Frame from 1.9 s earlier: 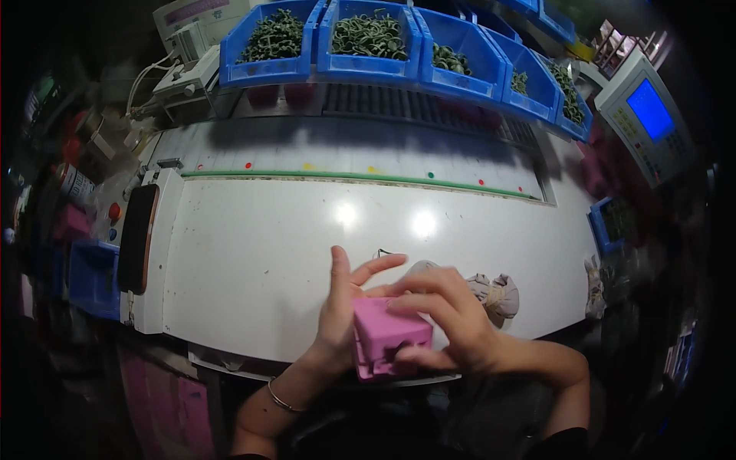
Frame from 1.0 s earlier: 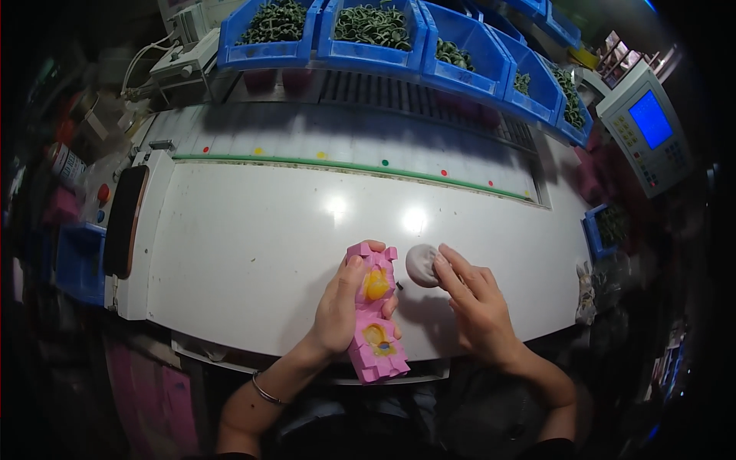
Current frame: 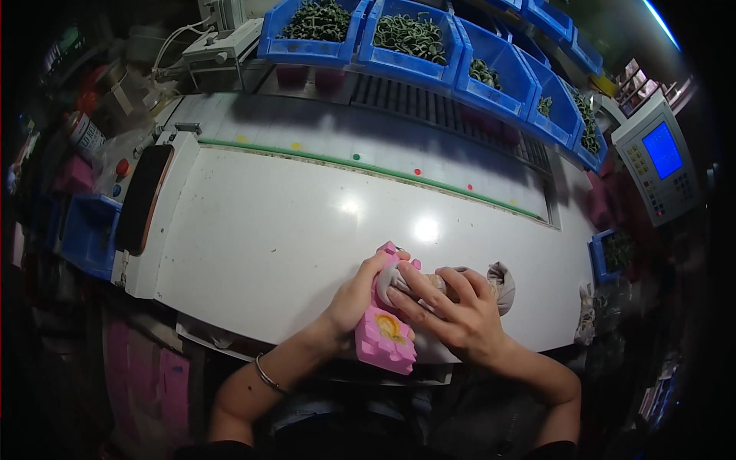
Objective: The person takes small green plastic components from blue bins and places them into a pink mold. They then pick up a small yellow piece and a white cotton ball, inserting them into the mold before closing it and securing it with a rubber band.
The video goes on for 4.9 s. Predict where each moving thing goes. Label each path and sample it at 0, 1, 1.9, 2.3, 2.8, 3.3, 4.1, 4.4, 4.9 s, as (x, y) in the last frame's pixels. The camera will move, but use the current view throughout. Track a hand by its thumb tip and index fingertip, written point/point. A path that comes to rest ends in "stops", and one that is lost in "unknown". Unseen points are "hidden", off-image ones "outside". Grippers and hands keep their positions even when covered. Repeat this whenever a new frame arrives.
plain pink rubber mold: (388, 316) (391, 276) (387, 300) (395, 343) (390, 322) (393, 328) (391, 324) (390, 309) (418, 311)
tied gray cloth pouch: (443, 287) (479, 296) (486, 301) (486, 301) (459, 280) (439, 288) (438, 296) (444, 287) (468, 305)
left hand: (380, 248)/(412, 258) (410, 289)/(387, 243) (366, 239)/(406, 275) (401, 288)/(419, 265) (383, 260)/(406, 269) (380, 255)/(408, 265) (368, 247)/(394, 253) (378, 253)/(393, 252) (406, 310)/(426, 272)
right hand: (428, 310)/(396, 289) (464, 311)/(453, 285) (389, 364)/(397, 326) (421, 266)/(393, 295) (456, 308)/(449, 265) (433, 311)/(414, 275) (417, 319)/(396, 292) (444, 317)/(428, 278) (434, 337)/(446, 307)

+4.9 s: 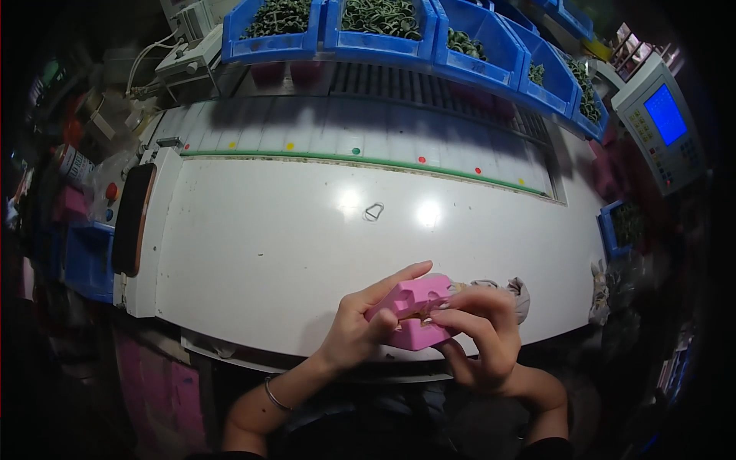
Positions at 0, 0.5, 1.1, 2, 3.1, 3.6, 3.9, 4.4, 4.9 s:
plain pink rubber mold: (412, 312) (398, 313) (330, 294) (361, 322) (379, 305) (391, 324) (322, 262) (194, 104) (169, 100)
black rubber band: (374, 212) (374, 212) (355, 208) (398, 278) (424, 297) (395, 316) (321, 243) hidden hidden
left hand: (393, 315)/(419, 266) (415, 346)/(413, 263) (350, 298)/(349, 264) (386, 347)/(396, 289) (394, 339)/(392, 294) (397, 359)/(388, 332) (317, 253)/(331, 247) (196, 107)/(182, 101) (153, 142)/(148, 126)
right hand: (433, 336)/(440, 307) (406, 337)/(411, 290) (358, 215)/(369, 211) (405, 278)/(409, 279) (419, 309)/(410, 277) (406, 334)/(397, 303) (447, 265)/(427, 246) (433, 285)/(420, 264) (416, 291)/(399, 276)

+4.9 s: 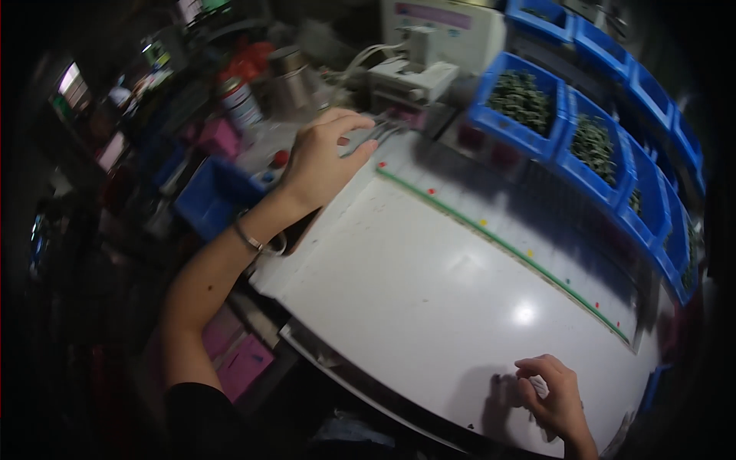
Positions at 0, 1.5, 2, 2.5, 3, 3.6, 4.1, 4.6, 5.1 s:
pink mold with handwriting: hidden (474, 337) (548, 358) (522, 349) (558, 379) (529, 387) (558, 410) (543, 399) (542, 401)
green branched molded piece: hidden hidden hidden hidden hidden (520, 361) (535, 418) (523, 402) (530, 409)
left hand: (370, 145)/(368, 126) (451, 376)/(471, 302) (503, 384)/(509, 314) (501, 358)/(505, 329) (535, 376)/(529, 376) (518, 336)/(525, 359) (535, 418)/(550, 379) (535, 379)/(540, 379) (530, 367)/(540, 380)
right hand: (522, 385)/(517, 369) (429, 427)/(465, 385) (496, 407)/(529, 374) (489, 369)/(532, 319) (503, 404)/(557, 372) (538, 402)/(556, 385) (544, 369)/(513, 390) (530, 400)/(534, 398) (531, 411)/(543, 414)

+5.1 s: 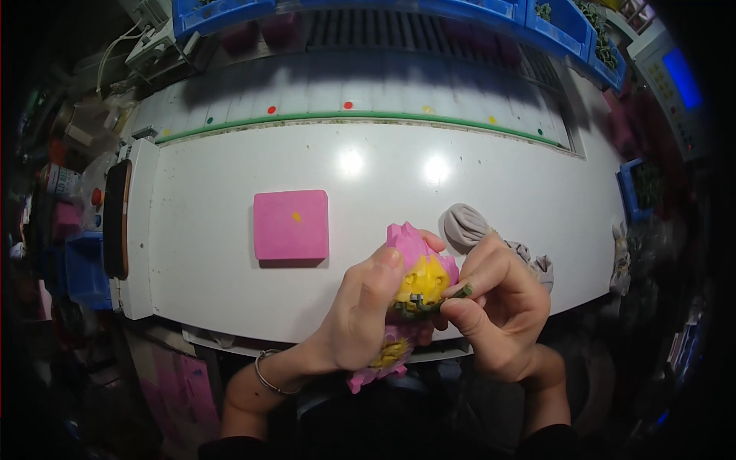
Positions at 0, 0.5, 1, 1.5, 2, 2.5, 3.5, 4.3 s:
pink mold with handwriting: (405, 305) (402, 329) (383, 332) (363, 359) (366, 365) (369, 361) (286, 343) (277, 310)
green branched molded piece: (435, 301) (456, 284) (403, 304) (404, 318) (409, 328) (419, 328) (343, 302) hidden
left hand: (391, 245)/(439, 248) (409, 305)/(419, 267) (413, 325)/(409, 273) (423, 333)/(418, 310) (427, 337)/(428, 316) (427, 334)/(432, 314) (348, 310)/(349, 291) (262, 236)/(300, 228)
right hand: (435, 305)/(459, 303) (488, 281)/(495, 258) (432, 316)/(441, 294) (420, 332)/(427, 317) (416, 328)/(437, 319) (427, 326)/(441, 318) (424, 333)/(406, 321) outside

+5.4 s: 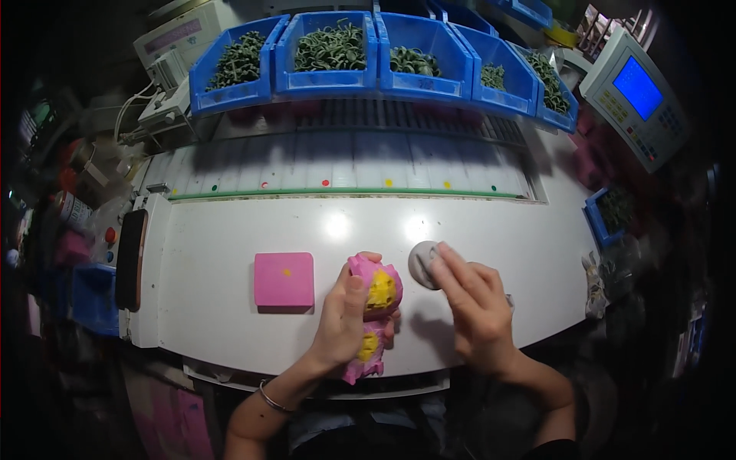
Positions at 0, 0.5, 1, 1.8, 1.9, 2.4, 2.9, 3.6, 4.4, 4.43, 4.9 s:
tied gray cloth pouch: (454, 279) (429, 286) (419, 284) (431, 298) (426, 296) (435, 299) (432, 290) (420, 327) (453, 310) stops
pink mold with handwriting: (373, 316) (371, 315) (371, 316) (372, 324) (374, 325) (376, 322) (378, 324) (373, 302) (358, 304) (358, 301) (297, 268)
left hand: (358, 274)/(382, 262) (368, 270)/(381, 255) (359, 264)/(379, 252) (348, 256)/(387, 265) (357, 260)/(393, 268) (350, 255)/(388, 261) (362, 262)/(396, 264) (358, 264)/(385, 276) (345, 275)/(362, 278) (341, 276)/(362, 278) (245, 240)/(303, 235)
right hand: (448, 310)/(436, 262) (433, 313)/(401, 275) (427, 316)/(394, 274) (422, 320)/(397, 298) (414, 322)/(388, 297) (424, 322)/(400, 300) (429, 318)/(399, 285) (418, 357)/(383, 326) (579, 174)/(587, 155) (602, 167)/(608, 152) (639, 158)/(646, 142)

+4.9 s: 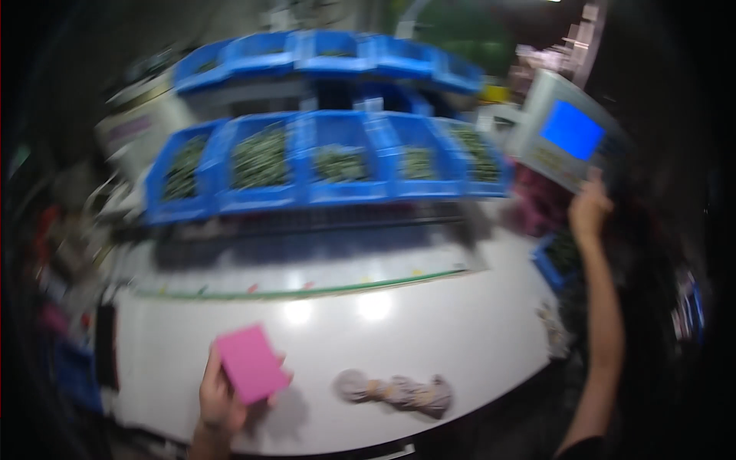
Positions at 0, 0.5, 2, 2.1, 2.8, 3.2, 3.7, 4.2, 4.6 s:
pink mold with handwriting: (252, 365) (136, 242) hidden hidden hidden hidden hidden hidden hidden
pink mold with yellow dot: (242, 375) (242, 375) (291, 411) (290, 411) (295, 411) (292, 407) (278, 402) (288, 410) (290, 403)
yellow U-shaped mold insert: hidden hidden hidden hidden hidden hidden (292, 396) (318, 393) (309, 428)
green looped molded piece: hidden hidden (285, 411) (284, 411) hidden hidden hidden (301, 394) (292, 385)
left hand: (203, 342)/(254, 336) (143, 250)/(128, 243) (295, 434)/(287, 374) (293, 432)/(286, 373) (284, 391)/(290, 402) (274, 376)/(286, 387) (296, 399)/(288, 375) (289, 391)/(289, 383) (272, 379)/(276, 371)
right hand: (586, 190)/(591, 172) (577, 194)/(577, 180) (320, 423)/(308, 375) (325, 418)/(312, 370) (311, 415)/(301, 399) (327, 433)/(308, 419) (305, 386)/(298, 375) (325, 371)/(327, 369) (329, 411)/(327, 401)

